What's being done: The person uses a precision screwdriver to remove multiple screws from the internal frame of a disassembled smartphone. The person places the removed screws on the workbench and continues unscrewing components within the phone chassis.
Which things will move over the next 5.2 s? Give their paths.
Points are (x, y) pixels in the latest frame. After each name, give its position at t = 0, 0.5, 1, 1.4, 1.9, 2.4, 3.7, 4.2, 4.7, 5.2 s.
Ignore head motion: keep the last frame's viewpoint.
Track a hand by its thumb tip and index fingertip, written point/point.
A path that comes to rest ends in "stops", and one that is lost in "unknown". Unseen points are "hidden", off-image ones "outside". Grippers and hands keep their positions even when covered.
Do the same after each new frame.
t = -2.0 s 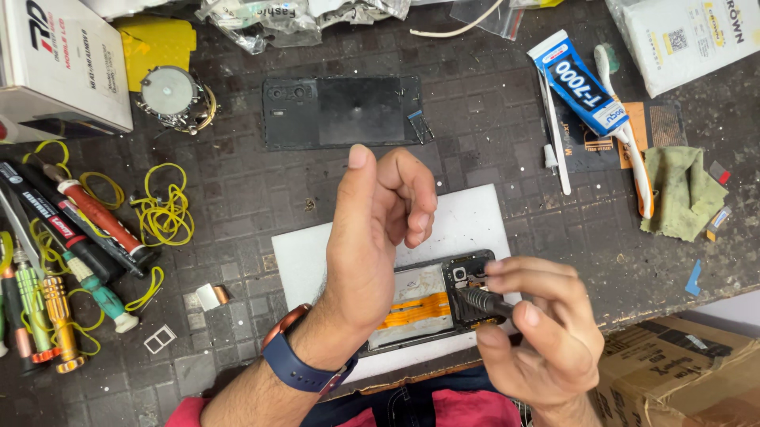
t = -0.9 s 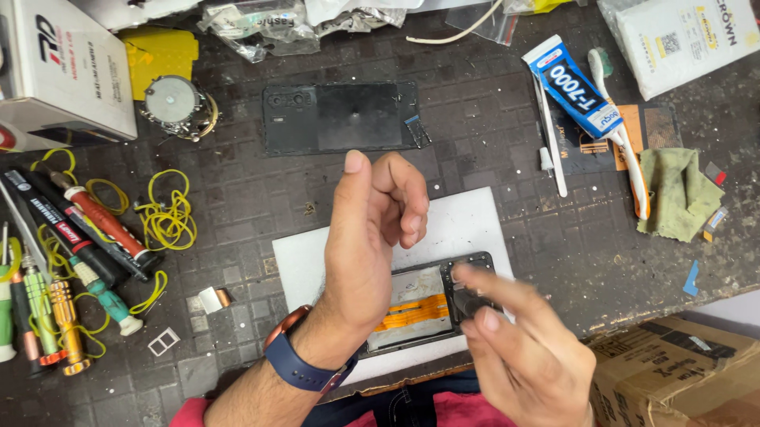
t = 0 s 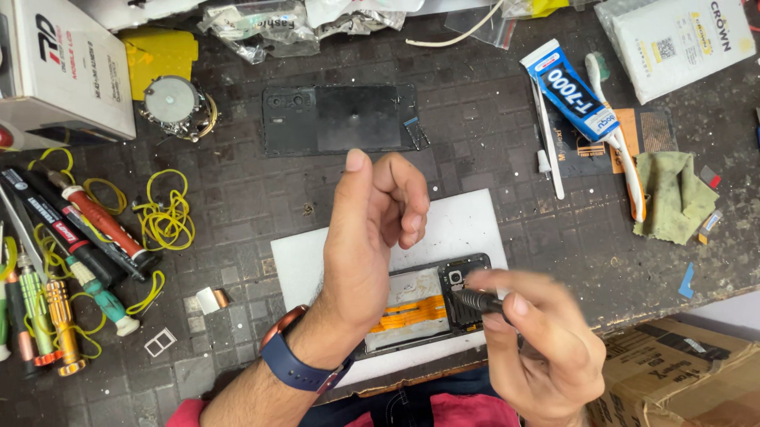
dark grey precision screwdriver: (484, 302) (475, 313) (636, 230) (629, 211) (632, 223) (548, 250) (541, 251) (541, 259) (499, 289) (492, 281)
left hand: (349, 154)/(411, 214) (347, 153)/(406, 211) (344, 153)/(403, 210) (348, 152)/(407, 211) (350, 152)/(408, 209) (382, 158)/(420, 207) (368, 157)/(414, 208) (368, 157)/(414, 208) (362, 153)/(412, 206) (359, 153)/(410, 207)
right hand: (479, 305)/(511, 292) (455, 321)/(489, 313) (594, 232)/(693, 225) (597, 212)/(683, 208) (593, 226)/(698, 206) (513, 260)/(601, 219) (506, 265)/(581, 213) (500, 268)/(579, 233) (477, 289)/(515, 274) (511, 289)/(509, 263)

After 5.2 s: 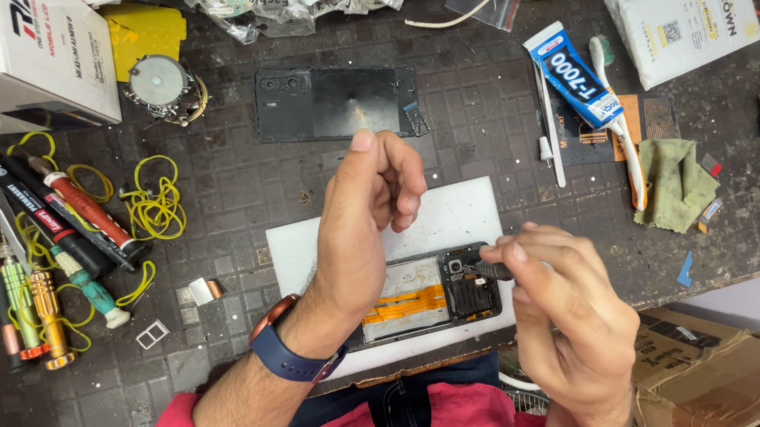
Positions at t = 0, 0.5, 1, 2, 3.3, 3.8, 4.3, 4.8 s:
dark grey precision screwdriver: (494, 270) (492, 274) (498, 271) (499, 274) (496, 268) (497, 278) (496, 272) (559, 55)
left hand: (358, 137)/(410, 194) (358, 137)/(410, 193) (359, 138)/(410, 194) (360, 138)/(411, 194) (356, 137)/(408, 194) (330, 135)/(391, 193) (279, 140)/(352, 194) (294, 135)/(361, 192)
right hand: (513, 279)/(513, 252) (514, 275)/(517, 251) (502, 281)/(524, 244) (493, 279)/(520, 239) (484, 273)/(514, 239) (495, 284)/(521, 241) (492, 277)/(519, 235) (521, 94)/(536, 65)

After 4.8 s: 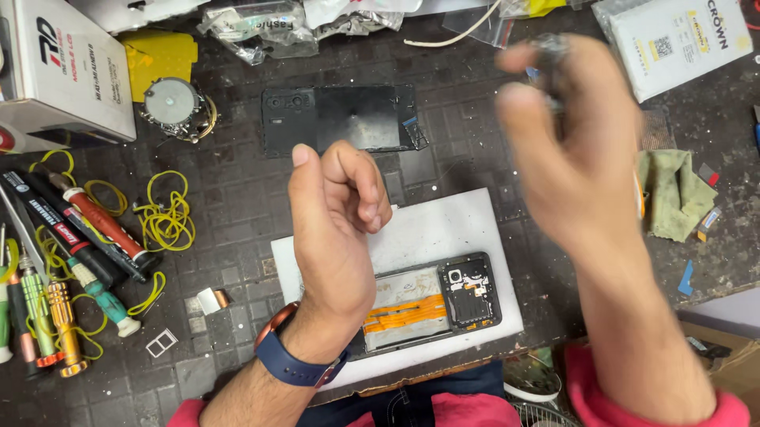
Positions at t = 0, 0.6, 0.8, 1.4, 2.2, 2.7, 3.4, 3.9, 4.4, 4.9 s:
dark grey precision screwdriver: (549, 65) (440, 79) (425, 77) (411, 79) (510, 128) (506, 123) (504, 114) (570, 97) (565, 260) (543, 277)
left hand: (296, 148)/(361, 200) (303, 143)/(364, 198) (307, 142)/(366, 198) (312, 142)/(366, 196) (321, 141)/(372, 196) (327, 141)/(377, 196) (326, 140)/(376, 194) (355, 146)/(393, 196) stops
right hand: (514, 103)/(527, 75) (410, 95)/(431, 94) (408, 89)/(435, 91) (410, 89)/(431, 75) (484, 139)/(487, 142) (499, 142)/(488, 123) (496, 127)/(489, 106) (562, 120)/(621, 30) (536, 278)/(614, 206) (516, 299)/(583, 221)

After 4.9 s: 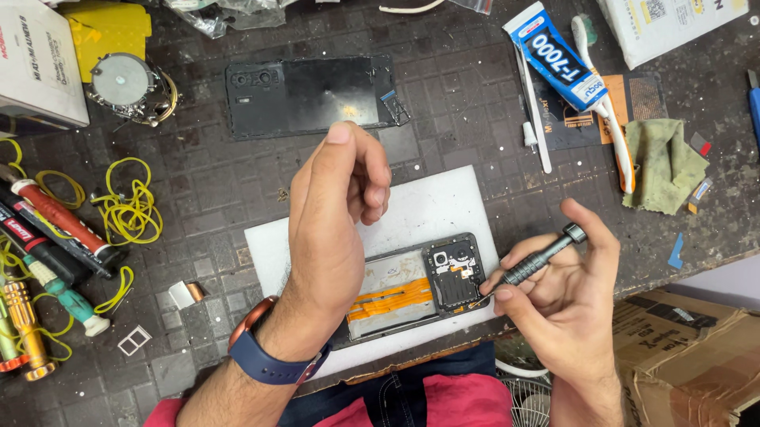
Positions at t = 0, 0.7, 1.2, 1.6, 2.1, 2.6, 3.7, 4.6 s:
dark grey precision screwdriver: (531, 263) (530, 265) (533, 266) (533, 271) (519, 336) (514, 333) (515, 326) (510, 339)
right hand: (503, 286)/(572, 205) (501, 285)/(573, 209) (503, 286)/(577, 210) (501, 291)/(580, 218) (483, 326)/(554, 323) (547, 385)/(547, 329) (540, 342)/(564, 311) (502, 346)/(548, 338)

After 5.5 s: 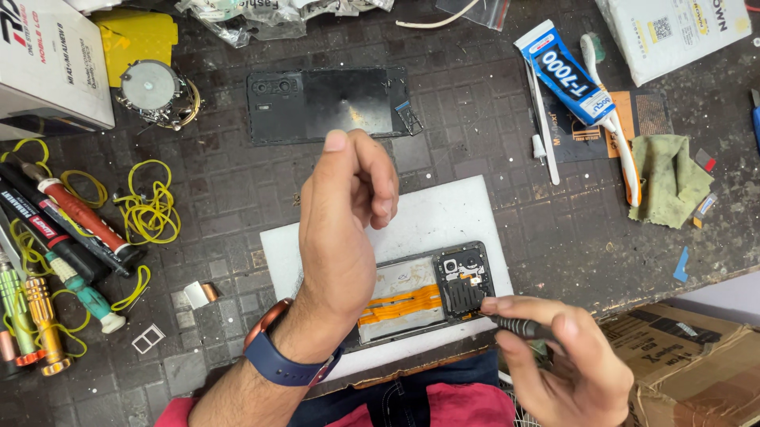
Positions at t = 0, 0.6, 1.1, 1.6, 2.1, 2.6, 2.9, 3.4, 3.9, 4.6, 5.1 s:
dark grey precision screwdriver: (520, 327) (465, 92) (412, 95) (447, 127) (470, 104) (449, 114) (440, 115) (487, 85) (496, 65) (539, 52) (543, 203)
black phone back cover: (328, 104) (328, 104) (340, 116) (376, 153) (370, 157) stops
left hand: (329, 138)/(380, 195) (363, 142)/(406, 201) (351, 138)/(400, 197) (337, 132)/(392, 194) (334, 132)/(390, 193) (339, 134)/(390, 193) (335, 132)/(387, 193) (332, 129)/(385, 192) (332, 131)/(386, 193) (339, 131)/(386, 191) (344, 137)/(389, 196)
right hand: (505, 336)/(574, 314) (438, 110)/(443, 80) (400, 134)/(400, 92) (431, 168)/(430, 116) (444, 122)/(455, 109) (441, 123)/(456, 112) (441, 122)/(460, 111) (474, 91)/(483, 83) (487, 72)/(491, 52) (563, 39)/(583, 3) (515, 213)/(588, 151)

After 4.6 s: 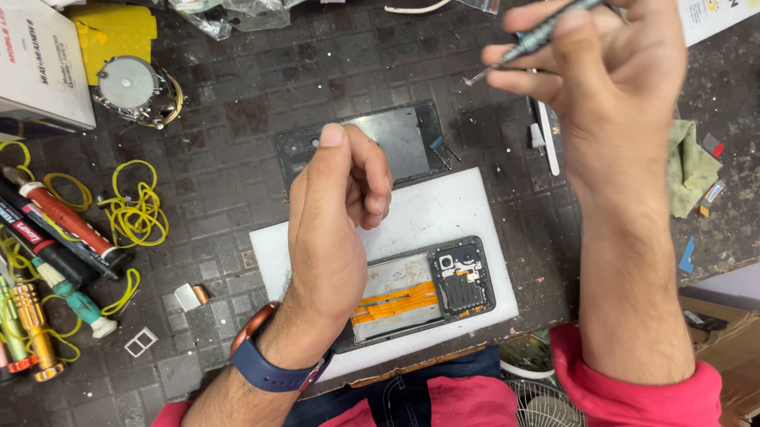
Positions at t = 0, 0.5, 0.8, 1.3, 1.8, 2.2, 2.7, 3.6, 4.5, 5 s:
dark grey precision screwdriver: (537, 38) (542, 197) (526, 206) (521, 202) (520, 202) (524, 206) (532, 222) (494, 256) (507, 253) (507, 256)
right hand: (562, 24)/outside (514, 207)/(588, 142) (499, 215)/(563, 147) (493, 213)/(547, 147) (491, 214)/(548, 148) (495, 220)/(561, 154) (496, 229)/(578, 184) (549, 303)/(530, 234) (590, 307)/(549, 226) (579, 298)/(556, 222)

